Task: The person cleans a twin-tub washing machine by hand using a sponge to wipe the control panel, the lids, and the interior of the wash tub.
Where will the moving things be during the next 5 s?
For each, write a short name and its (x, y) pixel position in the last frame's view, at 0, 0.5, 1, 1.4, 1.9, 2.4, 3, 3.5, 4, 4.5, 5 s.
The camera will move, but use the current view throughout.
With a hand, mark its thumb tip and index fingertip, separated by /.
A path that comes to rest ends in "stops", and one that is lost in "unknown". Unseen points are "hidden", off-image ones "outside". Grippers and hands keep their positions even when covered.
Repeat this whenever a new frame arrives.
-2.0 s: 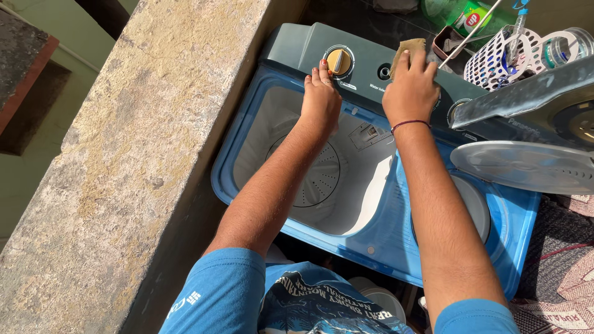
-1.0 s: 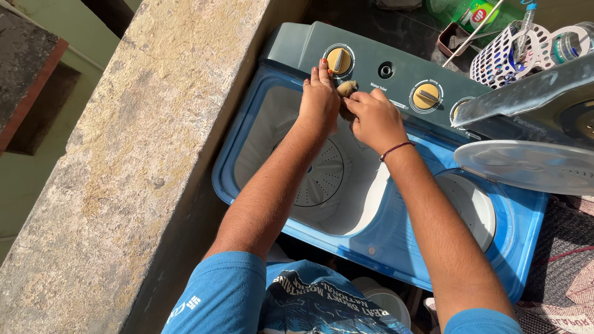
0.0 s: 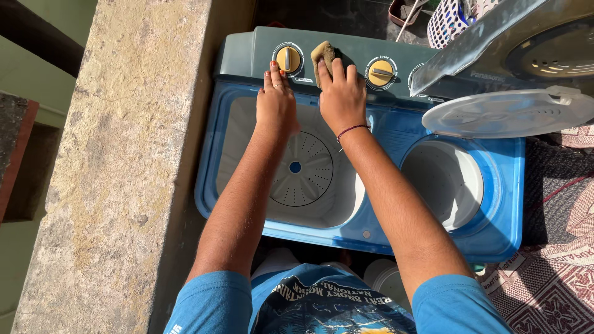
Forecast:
yellow-brown sponge: (323, 58) (375, 107) (364, 150) (280, 116) (234, 89) (223, 135) (241, 92) (249, 92) (322, 112) (287, 11) (243, 37)
left hand: (290, 123)/(279, 72) (285, 135)/(282, 82) (260, 189)/(240, 157) (252, 196)/(217, 167) (245, 193)/(216, 160) (256, 199)/(216, 161) (262, 196)/(219, 163) (245, 159)/(228, 122) (241, 139)/(228, 100) (243, 146)/(229, 108) (244, 160)/(232, 121)
right hand: (326, 90)/(322, 61) (373, 134)/(371, 110) (358, 164)/(362, 146) (286, 140)/(278, 108) (231, 106)/(233, 81) (229, 154)/(226, 139) (261, 115)/(236, 105) (266, 102)/(259, 96) (340, 121)/(326, 114) (298, 41)/(287, 5) (262, 64)/(243, 41)

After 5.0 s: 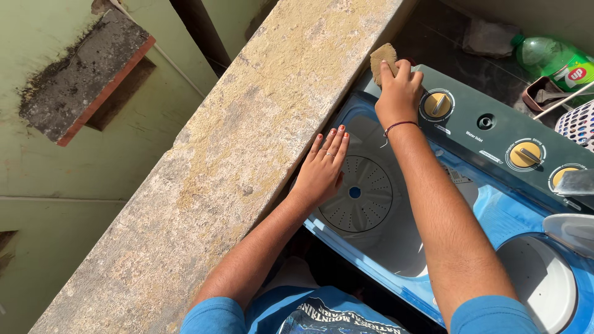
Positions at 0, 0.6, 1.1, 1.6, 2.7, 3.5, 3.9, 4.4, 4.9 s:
yellow-brown sponge: (383, 63) (383, 95) (449, 171) (499, 221) (463, 274) outside (592, 312) (481, 316) outside
left hand: (337, 173)/(345, 135) (354, 178)/(365, 140) (399, 195)/(421, 162) (455, 227)/(488, 207) (450, 235)/(482, 219) (486, 298)/(510, 269) (479, 298)/(503, 267) (481, 289)/(513, 270) (486, 293)/(518, 272)
right hand: (389, 92)/(382, 66) (384, 118)/(381, 104) (456, 195)/(449, 168) (484, 239)/(499, 219) (445, 298)/(459, 273) outside (565, 315)/(580, 304) (499, 318)/(486, 310) outside

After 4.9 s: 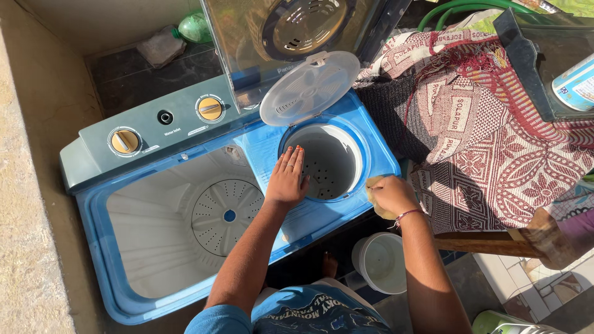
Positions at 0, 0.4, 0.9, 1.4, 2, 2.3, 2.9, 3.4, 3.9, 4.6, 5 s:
yellow-brown sponge: (379, 195) (331, 188) (417, 153) (411, 159) (402, 161) (392, 158) (334, 159) (318, 151) (300, 141) (333, 110) (250, 143)
round translucent white inner lid: (310, 88) (310, 88) (321, 127) (321, 160) stops
left hand: (306, 177)/(299, 148) (284, 151)/(269, 125) (298, 154)/(296, 142) (306, 206)/(310, 188) (342, 224)/(341, 196) (347, 224)/(343, 194) (290, 156)/(265, 133) (290, 155)/(267, 132) (287, 154)/(265, 132) (275, 153)/(246, 135) (222, 162)/(204, 154)
right hand: (374, 190)/(373, 193) (338, 184)/(327, 179) (440, 156)/(421, 146) (435, 160)/(415, 150) (426, 161)/(405, 155) (416, 157)/(395, 153) (341, 157)/(339, 141) (324, 156)/(324, 135) (302, 163)/(296, 140) (327, 128)/(328, 110) (254, 159)/(246, 145)

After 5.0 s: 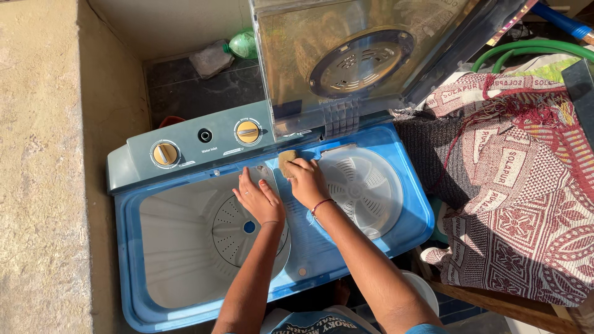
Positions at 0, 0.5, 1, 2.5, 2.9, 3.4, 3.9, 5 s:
yellow-brown sponge: (289, 162) (315, 154) (361, 138) (375, 174) (346, 174) (369, 192) (568, 230) (376, 213)
smoky transparent lid with yellow ring: (360, 64) (360, 64) (360, 64) (360, 64) (360, 64) (367, 67) (378, 189) (362, 198)
left hand: (261, 180)/(244, 168) (309, 174)/(292, 152) (320, 177)/(301, 152) (309, 176)/(306, 156) (292, 169)/(288, 151) (308, 102)/(275, 54) (303, 215)/(317, 185) (294, 216)/(306, 158)
right hand: (290, 179)/(285, 163) (333, 166)/(316, 161) (360, 158)/(354, 139) (391, 194)/(369, 181) (352, 197)/(343, 178) (377, 195)/(374, 172) (593, 248)/outside (378, 212)/(378, 189)

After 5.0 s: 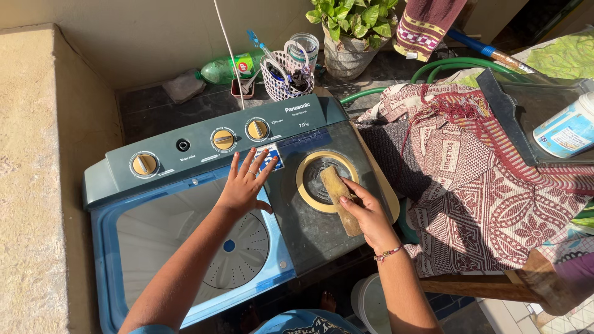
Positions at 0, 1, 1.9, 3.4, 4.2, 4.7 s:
yellow-brown sponge: (341, 200) (295, 175) (309, 97) (281, 143) (295, 155) (278, 143)
left hand: (268, 215)/(275, 158) (288, 175)/(267, 138) (293, 172)/(267, 136) (289, 178)/(269, 137) (293, 189)/(267, 138) (293, 188)/(270, 135)
right hand: (341, 198)/(340, 180) (296, 175)/(293, 159) (307, 115)/(303, 94) (286, 160)/(277, 154) (303, 170)/(296, 169) (287, 158)/(275, 150)

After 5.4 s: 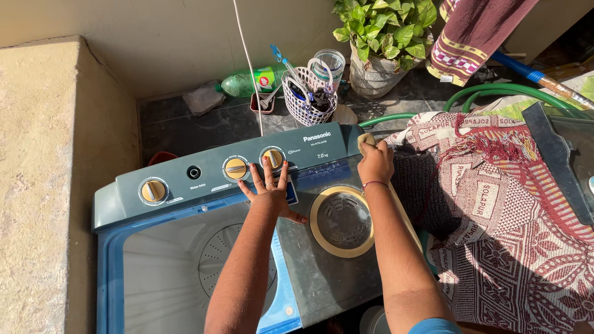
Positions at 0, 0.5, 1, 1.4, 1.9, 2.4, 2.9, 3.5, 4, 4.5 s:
yellow-brown sponge: (367, 142) (348, 130) (346, 180) (336, 211) (331, 233) (285, 151) (308, 134) (361, 147) (325, 163) (304, 167)
left hand: (308, 226)/(284, 164) (307, 230)/(285, 167) (307, 226)/(284, 164) (292, 182)/(277, 162) (301, 182)/(279, 157) (291, 178)/(275, 156) (294, 179)/(275, 157) (292, 179)/(273, 157) (290, 179)/(271, 157) (297, 181)/(275, 159)
right hand: (365, 156)/(362, 145) (355, 145)/(346, 134) (358, 196)/(346, 189) (345, 229)/(335, 223) (330, 241)/(325, 225) (296, 177)/(283, 151) (325, 152)/(308, 136) (367, 161)/(359, 150) (324, 174)/(321, 165) (317, 182)/(302, 176)

